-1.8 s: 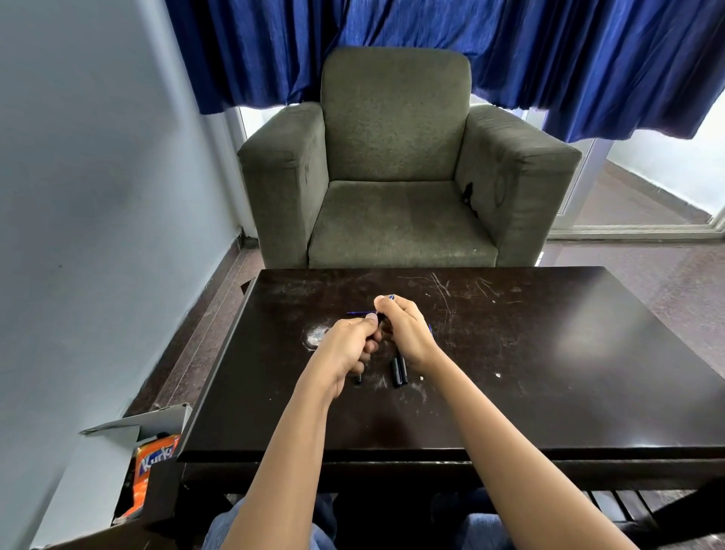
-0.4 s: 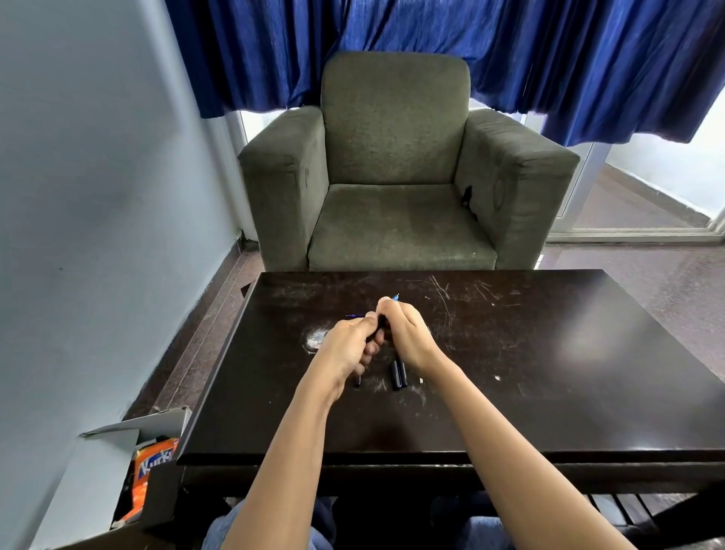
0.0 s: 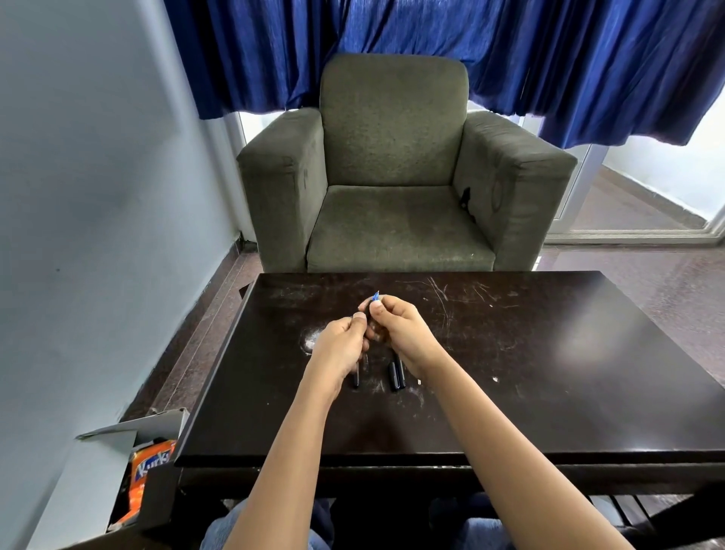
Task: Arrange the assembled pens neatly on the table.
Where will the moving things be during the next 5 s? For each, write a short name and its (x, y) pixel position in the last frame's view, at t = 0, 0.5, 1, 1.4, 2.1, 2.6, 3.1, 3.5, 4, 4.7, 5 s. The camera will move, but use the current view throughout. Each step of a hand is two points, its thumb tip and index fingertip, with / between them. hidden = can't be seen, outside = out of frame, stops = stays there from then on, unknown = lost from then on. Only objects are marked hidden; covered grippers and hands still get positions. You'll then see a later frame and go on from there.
black pen barrel: (365, 322) (364, 324) (366, 328) (366, 329) (365, 330) (361, 331) (356, 331) (351, 325) (348, 330) stops
black pen grip with blue tip: (375, 301) (375, 306) (376, 308) (375, 311) (377, 311) (402, 323) (393, 357) (385, 384) stops
blue ink refill: hidden hidden hidden hidden hidden (368, 318) (358, 317) (351, 312) (377, 280) (351, 305) (350, 307)
left hand: (360, 308)/(374, 335) (358, 312)/(372, 339) (360, 315)/(372, 341) (358, 318)/(370, 335) (359, 320)/(372, 330) (350, 327)/(368, 340) (345, 326)/(363, 339) (344, 321)/(359, 329) (341, 330)/(357, 333) (336, 325)/(349, 326) (337, 324)/(350, 327)
right hand: (371, 303)/(359, 315) (367, 311)/(363, 307) (364, 314)/(361, 310) (365, 317)/(362, 310) (374, 314)/(366, 303) (400, 329)/(397, 321) (381, 370)/(388, 362) (358, 324)/(350, 327) (383, 273)/(379, 268) (368, 307)/(362, 309) (368, 307)/(361, 310)

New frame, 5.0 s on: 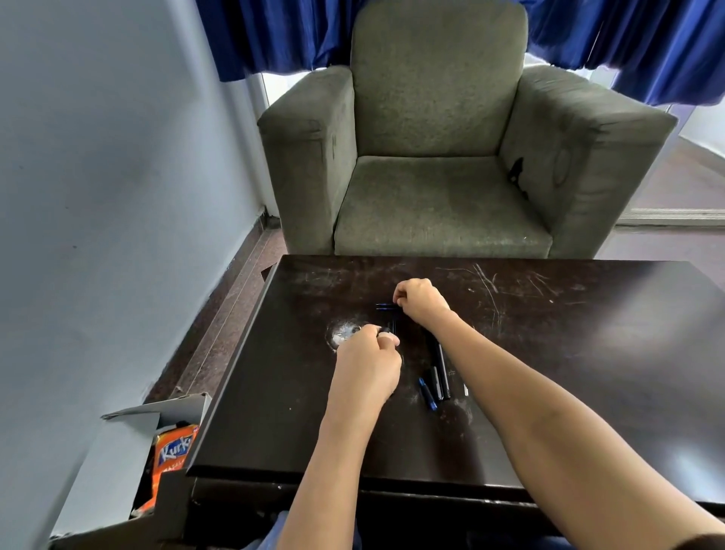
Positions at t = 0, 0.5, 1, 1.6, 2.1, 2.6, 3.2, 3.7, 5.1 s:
black pen barrel: (382, 332) (385, 332) (385, 331) (388, 327) (394, 333) (401, 325) (402, 323) (387, 309) (405, 322)
black pen grip with blue tip: (428, 395) (428, 395) (428, 395) (428, 395) (428, 395) (428, 395) (428, 395) (428, 395) (460, 267)
blue ink refill: (387, 304) (387, 305) (387, 305) (423, 316) stops
blue ink refill: (512, 394) (512, 394) (512, 394) (512, 394) (525, 399) (572, 279) (547, 339) (450, 354) (542, 425)
left hand: (373, 327)/(388, 328) (378, 328)/(393, 331) (378, 327)/(391, 329) (378, 325)/(395, 328) (384, 328)/(403, 336) (393, 322)/(417, 336) (396, 319)/(418, 329) (380, 309)/(405, 324) (398, 319)/(419, 332)
right hand: (404, 298)/(396, 301) (398, 305)/(396, 302) (396, 304)/(396, 302) (445, 298)/(446, 300) (481, 365)/(495, 363) (476, 253)/(467, 260) (445, 281)/(434, 282) (422, 353)/(418, 351) (458, 260)/(458, 258)

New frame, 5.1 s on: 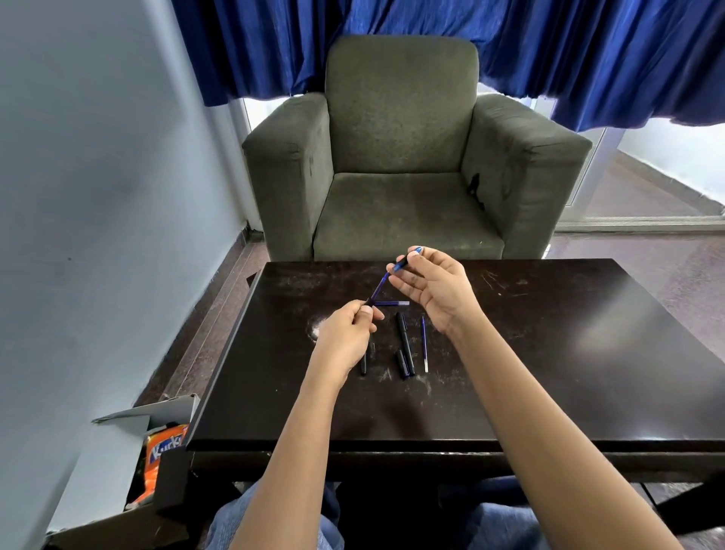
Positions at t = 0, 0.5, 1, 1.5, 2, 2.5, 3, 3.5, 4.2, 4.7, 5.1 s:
black pen barrel: (368, 305) (369, 305) (370, 302) (373, 304) (377, 301) (367, 310) (379, 302) (390, 300) (384, 302) (379, 302) (375, 303)
black pen grip with blue tip: (408, 259) (406, 258) (399, 259) (392, 282) (393, 282) (396, 281) (400, 279) (406, 276) (400, 281) (396, 280) (395, 285)
left hand: (362, 302)/(379, 312) (363, 302)/(380, 310) (363, 300)/(380, 313) (365, 298)/(384, 314) (371, 298)/(381, 310) (383, 297)/(377, 303) (369, 284)/(381, 305) (380, 292)/(395, 310) (372, 293)/(388, 314) (369, 291)/(386, 316) (359, 293)/(371, 315)
right hand: (408, 254)/(407, 252) (406, 253)/(404, 250) (400, 255)/(396, 251) (395, 279)/(392, 272) (389, 286)/(393, 277) (387, 282)/(387, 279) (391, 279)/(392, 280) (394, 276)/(399, 282) (400, 283)/(383, 272) (394, 281)/(389, 272) (384, 288)/(387, 285)

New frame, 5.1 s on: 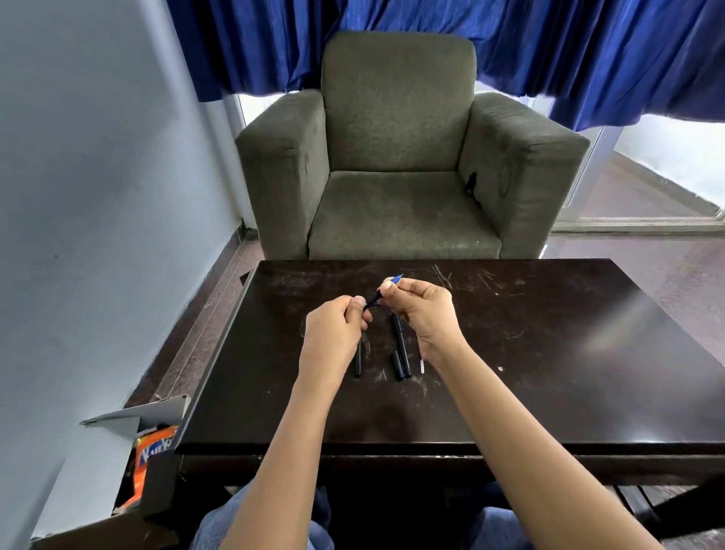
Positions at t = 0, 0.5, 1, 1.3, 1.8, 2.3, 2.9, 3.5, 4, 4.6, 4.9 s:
black pen barrel: (370, 303) (346, 300) (339, 299) (354, 294) (391, 303) (368, 308) (347, 282) (386, 339) (382, 340) (380, 336) (381, 343)
black pen grip with blue tip: (391, 285) (376, 290) (375, 290) (381, 286) (397, 294) hidden hidden hidden hidden hidden hidden
black pen cap: (398, 365) (398, 365) (403, 325) (406, 299) (418, 277) (387, 298) (348, 267) (380, 315) (383, 323) stops
left hand: (354, 292)/(366, 315) (343, 297)/(353, 319) (342, 299)/(355, 320) (349, 298)/(365, 318) (364, 302)/(378, 323) (363, 305)/(373, 323) (348, 298)/(356, 303) (368, 311)/(348, 309) (361, 315)/(341, 310) (360, 315)/(344, 312) (352, 314)/(339, 311)
right hand: (379, 287)/(383, 285) (405, 367)/(384, 337) (382, 362)/(377, 354) (414, 278)/(400, 293) (431, 265)/(419, 264) (398, 282)/(387, 283) (365, 308)/(371, 302) (394, 356)/(397, 350) (398, 361)/(398, 354) (393, 356)/(398, 352) (360, 354)/(360, 343)

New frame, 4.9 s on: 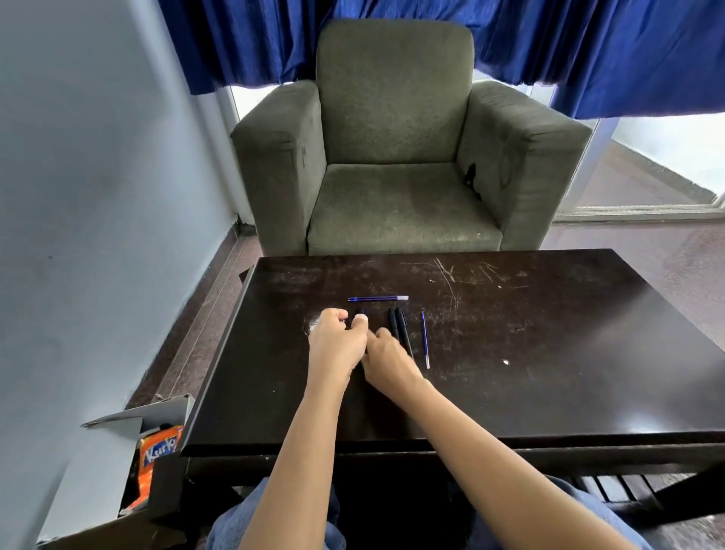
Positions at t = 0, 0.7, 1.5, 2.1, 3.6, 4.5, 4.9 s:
black pen barrel: (361, 349) (347, 316) (373, 312) (374, 312) (347, 309) (384, 316) (375, 304)
black pen cap: (358, 312) (347, 297) (384, 299) (386, 297) (385, 362) stops
black pen grip with blue tip: hidden hidden hidden hidden (357, 288) (394, 291) (381, 282)
left hand: (357, 312)/(343, 309) (348, 305)/(332, 305) (364, 308)/(373, 323) (366, 305)/(375, 319) (350, 304)/(353, 304) (377, 301)/(388, 328) (367, 298)/(383, 318)
right hand: (365, 351)/(364, 339) (345, 349)/(355, 337) (365, 292)/(365, 313) (370, 295)/(364, 307) (374, 296)/(379, 320) (388, 289)/(389, 314) (369, 287)/(374, 301)

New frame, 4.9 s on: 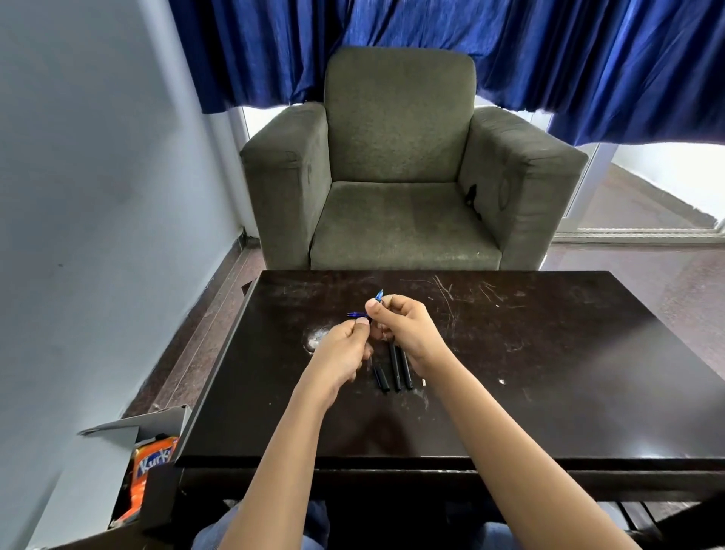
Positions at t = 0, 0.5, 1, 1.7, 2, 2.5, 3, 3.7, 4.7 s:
black pen barrel: (368, 321) (364, 327) (366, 329) (358, 337) (351, 331) (344, 332) stops
black pen grip with blue tip: (377, 299) (374, 307) (378, 309) (412, 306) (384, 349) (387, 368) stops
blue ink refill: hidden hidden hidden (372, 321) (362, 314) (355, 313) (375, 290) (359, 300) (354, 310)
left hand: (364, 314)/(379, 334) (355, 318)/(373, 335) (356, 318)/(371, 325) (346, 327)/(365, 334) (336, 323)/(354, 327) (332, 323)/(350, 326) (335, 333)/(345, 328) stops
right hand: (366, 303)/(370, 317) (373, 316)/(365, 299) (369, 314)/(364, 303) (400, 311)/(408, 305) (385, 359)/(389, 351) (380, 333)/(376, 336) (378, 283)/(376, 277) (374, 296)/(367, 299) (368, 314)/(358, 306)

